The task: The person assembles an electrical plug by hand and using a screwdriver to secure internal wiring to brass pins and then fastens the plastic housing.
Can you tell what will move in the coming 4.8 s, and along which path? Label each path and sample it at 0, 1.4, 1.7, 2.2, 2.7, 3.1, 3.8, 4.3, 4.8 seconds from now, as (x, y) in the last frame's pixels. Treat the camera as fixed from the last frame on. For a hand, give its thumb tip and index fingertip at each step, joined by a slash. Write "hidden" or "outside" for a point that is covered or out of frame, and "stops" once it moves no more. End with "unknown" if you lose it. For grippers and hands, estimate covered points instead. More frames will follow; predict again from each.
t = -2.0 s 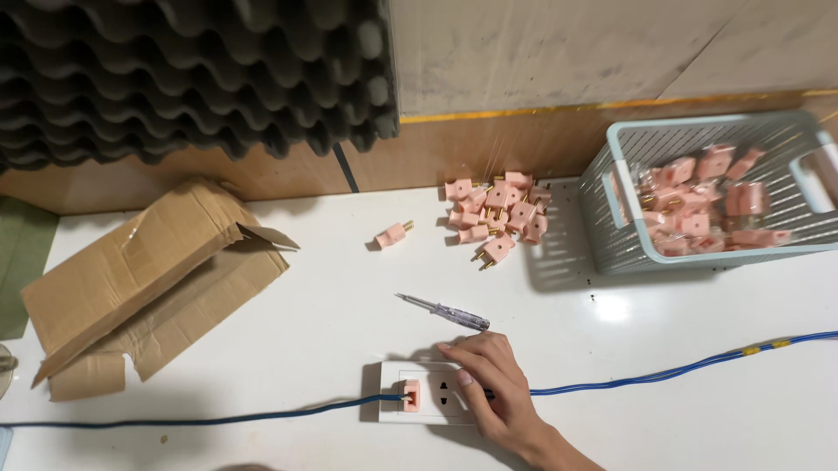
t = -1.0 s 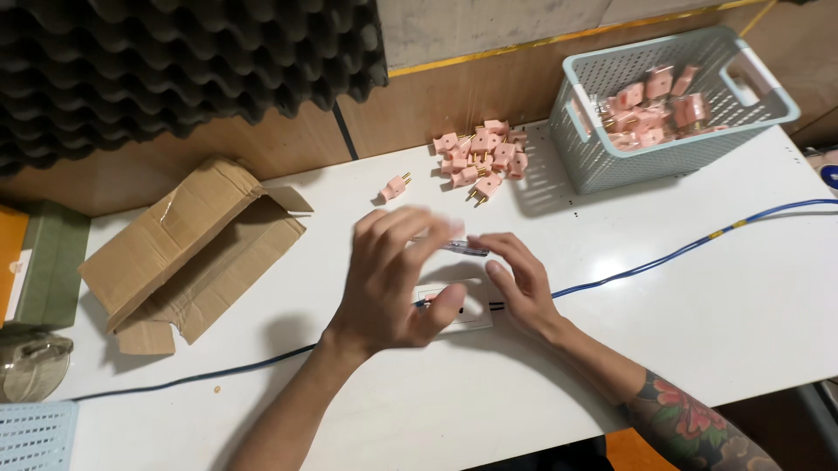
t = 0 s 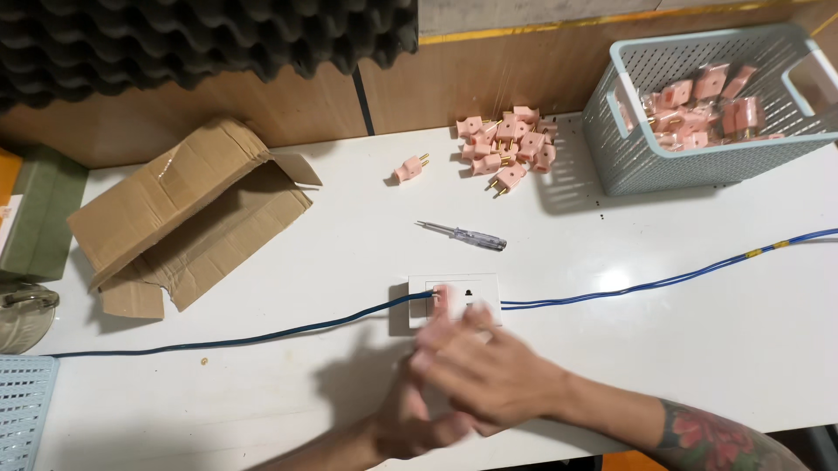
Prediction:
pink plug with dark blue cord: (439, 300) (439, 300) (439, 300) (439, 300) (439, 300) (444, 292) (478, 275) (471, 278) (467, 279)
left hand: (455, 423)/(454, 388) (439, 384)/(458, 356) (430, 371)/(445, 365) (436, 362)/(448, 363) (434, 344)/(415, 262) (426, 328)/(422, 275) (426, 322)/(415, 271) (425, 317)/(413, 270) (422, 313)/(408, 263)
right hand: (443, 409)/(418, 369) (455, 405)/(440, 410) (469, 415)/(422, 401) (451, 386)/(430, 374) (441, 324)/(443, 275) (434, 307)/(435, 282) (471, 287)/(469, 266) (464, 292)/(462, 265) (465, 300)/(463, 258)

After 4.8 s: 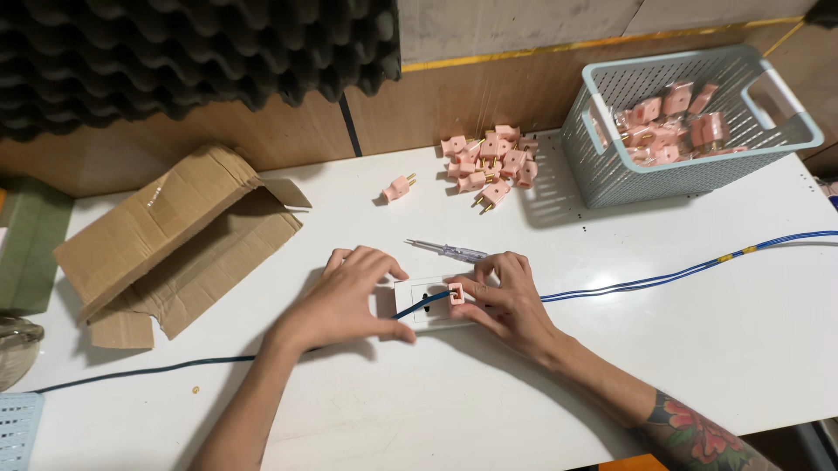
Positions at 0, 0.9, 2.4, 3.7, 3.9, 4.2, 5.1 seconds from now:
clear-handled tester screwdriver: (449, 250) (432, 233) (430, 235) (431, 239) (432, 238) (429, 233) (425, 233)
left hand: (413, 331)/(397, 281) (405, 243)/(402, 230) (397, 238)/(397, 238) (402, 244)/(399, 246) (400, 241)/(398, 244) (400, 241)/(399, 241) (398, 242)/(397, 236)
right hand: (455, 315)/(451, 273) (447, 240)/(446, 225) (452, 239)/(450, 231) (457, 239)/(453, 238) (456, 242)/(460, 233) (450, 241)/(449, 219) (455, 241)/(452, 229)

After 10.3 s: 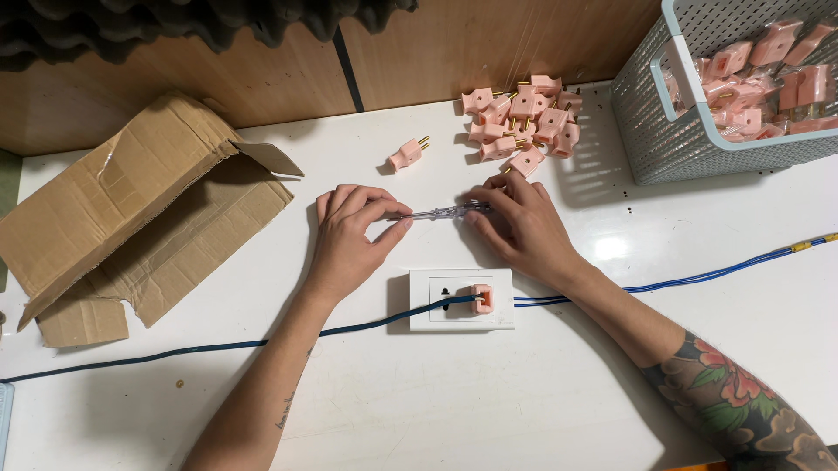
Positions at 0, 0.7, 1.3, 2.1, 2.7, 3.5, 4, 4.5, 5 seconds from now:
pink plug with dark blue cord: (482, 298) (482, 298) (482, 298) (482, 298) (482, 298) (482, 298) (482, 298) (490, 294) (487, 320)
left hand: (408, 222)/(407, 216) (408, 222)/(407, 215) (408, 222)/(407, 215) (408, 223)/(406, 216) (408, 222)/(406, 216) (407, 222)/(407, 216) (432, 267)/(432, 235) (442, 349)/(442, 287) (449, 340)/(446, 284)
right hand: (469, 217)/(467, 199) (468, 217)/(466, 198) (468, 215)/(469, 197) (467, 221)/(467, 199) (467, 219)/(464, 198) (468, 220)/(468, 191) (504, 222)/(493, 202) (483, 314)/(479, 287) (482, 332)/(477, 297)

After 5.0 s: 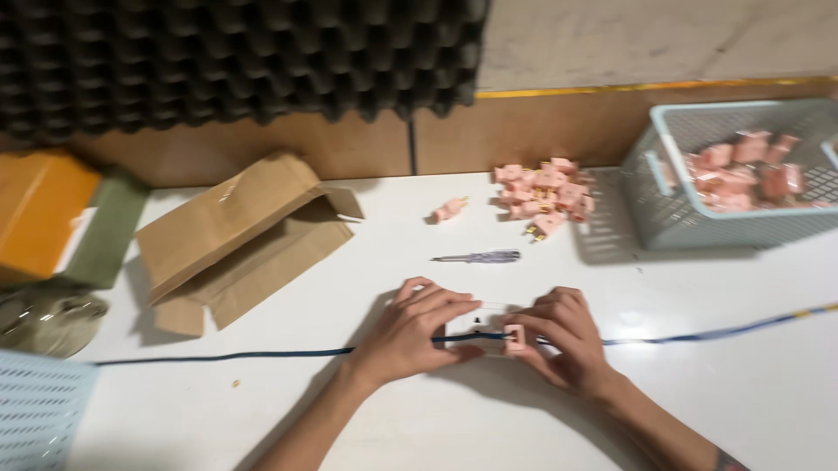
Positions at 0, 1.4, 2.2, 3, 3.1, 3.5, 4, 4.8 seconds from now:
pink plug with dark blue cord: (515, 339) (483, 306) (480, 316) (483, 326) stops
clear-handled tester screwdriver: (479, 258) (479, 258) (479, 258) (541, 272) (551, 289) (519, 315) (510, 312) (503, 314)
white socket box with blue wires: (487, 327) (596, 271) (596, 262) stops
left hand: (481, 355)/(480, 306) (446, 311)/(455, 307) (484, 329)/(485, 309) (486, 336)/(479, 322) (486, 335)/(475, 323) stops
right hand: (510, 346)/(507, 317) (556, 309)/(560, 258) (502, 332)/(498, 325) (538, 283)/(546, 265) (549, 292)/(551, 275) (522, 318)/(511, 297) (515, 327)/(514, 288) (510, 314)/(504, 285)

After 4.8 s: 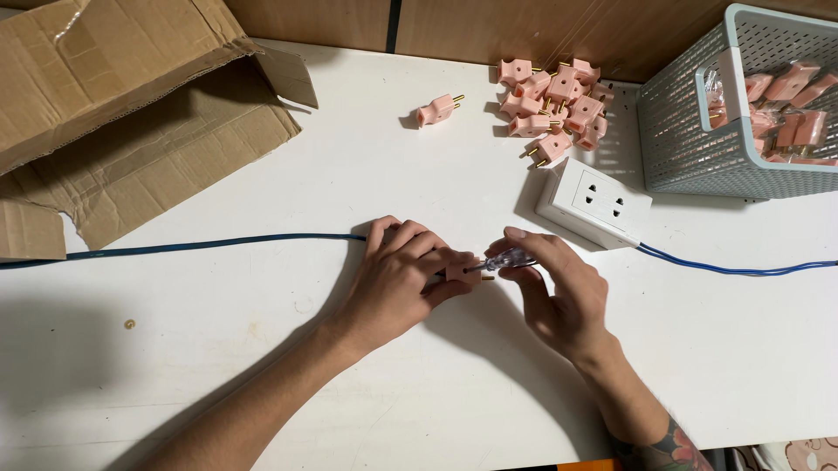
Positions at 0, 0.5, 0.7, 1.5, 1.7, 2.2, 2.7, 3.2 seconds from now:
pink plug with dark blue cord: (462, 268) (465, 270) (463, 269) (467, 271) (465, 272) (469, 270) (469, 260) (475, 250)
clear-handled tester screwdriver: (501, 263) (504, 268) (501, 274) (513, 279) (518, 278) (518, 278) (519, 271) (539, 225)
left hand: (475, 285)/(453, 268) (472, 286)/(459, 272) (472, 285)/(459, 270) (472, 288)/(471, 266) (470, 285)/(470, 269) (468, 285)/(472, 266) (466, 278)/(475, 263) (468, 246)/(480, 225)
right hand: (507, 263)/(512, 229) (518, 268)/(508, 240) (512, 283)/(512, 242) (514, 286)/(508, 259) (517, 284)/(512, 256) (508, 293)/(508, 257) (515, 278)/(523, 253) (543, 234)/(556, 218)

